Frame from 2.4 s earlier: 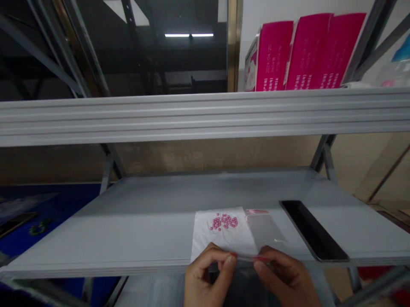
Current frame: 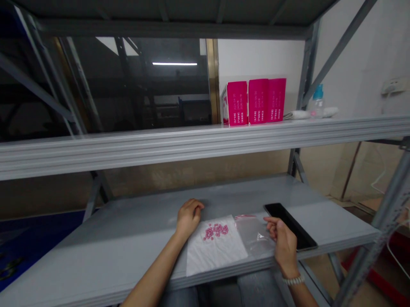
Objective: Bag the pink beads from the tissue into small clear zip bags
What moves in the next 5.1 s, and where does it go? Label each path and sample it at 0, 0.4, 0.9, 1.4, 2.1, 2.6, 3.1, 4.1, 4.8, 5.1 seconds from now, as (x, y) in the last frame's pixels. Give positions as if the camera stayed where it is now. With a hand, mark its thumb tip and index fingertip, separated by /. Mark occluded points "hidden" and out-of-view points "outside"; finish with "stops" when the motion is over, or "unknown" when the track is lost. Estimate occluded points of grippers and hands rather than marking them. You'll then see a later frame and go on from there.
small clear zip bag: (254, 234) (254, 234) (254, 234) (254, 234) (254, 234) (254, 234) (254, 234) (254, 234) (256, 234) (215, 252)
left hand: (197, 208)/(204, 210) (200, 210)/(206, 213) (197, 210)/(203, 213) (191, 207)/(196, 210) (198, 204)/(196, 199) (195, 201)/(193, 195) (196, 202)/(194, 196) (198, 203)/(197, 198) (238, 223)/(242, 225) (196, 232)/(201, 239)
right hand: (279, 221)/(264, 221) (279, 221)/(265, 223) (274, 222)/(264, 226) (273, 222)/(263, 228) (275, 223)/(266, 226) (274, 223)/(266, 227) (276, 224)/(267, 227) (273, 222)/(266, 225) (276, 229)/(267, 229) (254, 249)/(238, 269)

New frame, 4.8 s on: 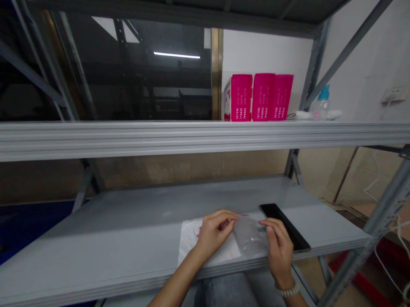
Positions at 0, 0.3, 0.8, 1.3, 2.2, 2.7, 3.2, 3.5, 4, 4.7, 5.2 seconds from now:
small clear zip bag: (250, 235) (209, 251) (206, 265) (208, 284) (202, 292) (201, 286) (198, 284) stops
left hand: (233, 222)/(238, 225) (190, 231)/(194, 237) (192, 252)/(187, 244) (208, 276)/(200, 296) (206, 301)/(206, 253) (200, 280)/(201, 258) (200, 274)/(195, 256) stops
right hand: (272, 231)/(262, 230) (248, 250)/(230, 269) (218, 268)/(223, 281) (200, 288)/(211, 294) (211, 281)/(219, 288) (211, 244)/(212, 255) (207, 238)/(204, 243) (199, 243)/(196, 246) (195, 244)/(190, 248) (206, 236)/(202, 240) (206, 237)/(204, 242)

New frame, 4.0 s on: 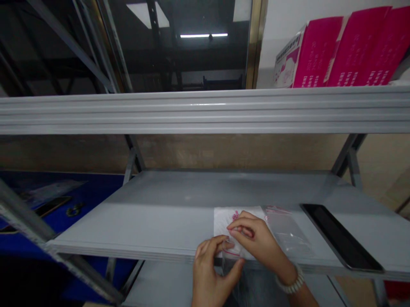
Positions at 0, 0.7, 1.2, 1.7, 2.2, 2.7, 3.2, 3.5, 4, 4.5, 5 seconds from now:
small clear zip bag: (232, 266) (231, 265) (232, 265) (230, 265) (230, 265) (228, 265) (239, 271) (237, 274) (237, 269) (221, 252) (199, 228)
left hand: (233, 257)/(229, 240) (234, 258)/(229, 241) (234, 258)/(229, 241) (233, 258)/(230, 241) (233, 257)/(230, 241) (234, 260)/(229, 242) (231, 254)/(232, 261) (230, 254)/(232, 263) (229, 254)/(232, 262) (210, 238)/(212, 243) (190, 210)/(191, 214)
right hand: (231, 230)/(225, 232) (238, 222)/(234, 226) (239, 223)/(237, 228) (234, 232)/(231, 229) (236, 220)/(228, 223) (230, 258)/(230, 261) (247, 253)/(244, 249) (238, 261)/(236, 258) (241, 256)/(239, 262) (228, 239)/(226, 244) (216, 213)/(212, 206)

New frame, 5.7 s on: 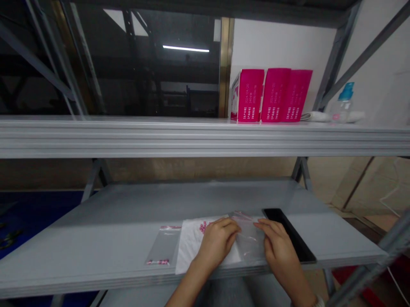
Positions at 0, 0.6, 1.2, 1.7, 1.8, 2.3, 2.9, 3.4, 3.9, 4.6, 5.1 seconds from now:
small clear zip bag: (249, 235) (254, 239) (210, 265) (203, 274) (203, 273) (208, 293) (213, 283) (208, 285) (207, 274) stops
left hand: (236, 233)/(244, 232) (242, 228)/(249, 228) (196, 259)/(198, 265) (188, 261)/(191, 257) (188, 259)/(187, 248) (216, 270)/(206, 289) (204, 286)/(200, 284) (216, 293)/(215, 261) (222, 276)/(210, 257) (219, 277)/(211, 257) (219, 275)/(211, 257)
right hand: (268, 237)/(254, 226) (271, 243)/(267, 239) (233, 261)/(235, 279) (218, 276)/(224, 290) (216, 274)/(222, 290) (201, 291)/(213, 297) (216, 271)/(223, 286) (222, 270)/(229, 282) (227, 232)/(225, 236) (219, 244)/(215, 245) (225, 230)/(223, 236)

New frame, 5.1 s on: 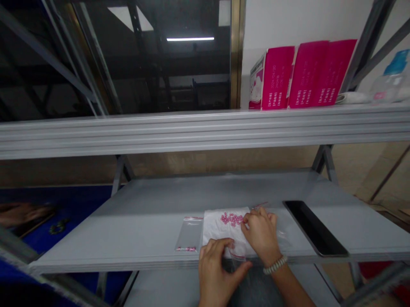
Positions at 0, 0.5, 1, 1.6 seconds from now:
right hand: (246, 221)/(244, 226) (248, 219)/(247, 224) (242, 233)/(238, 236) (245, 213)/(242, 218)

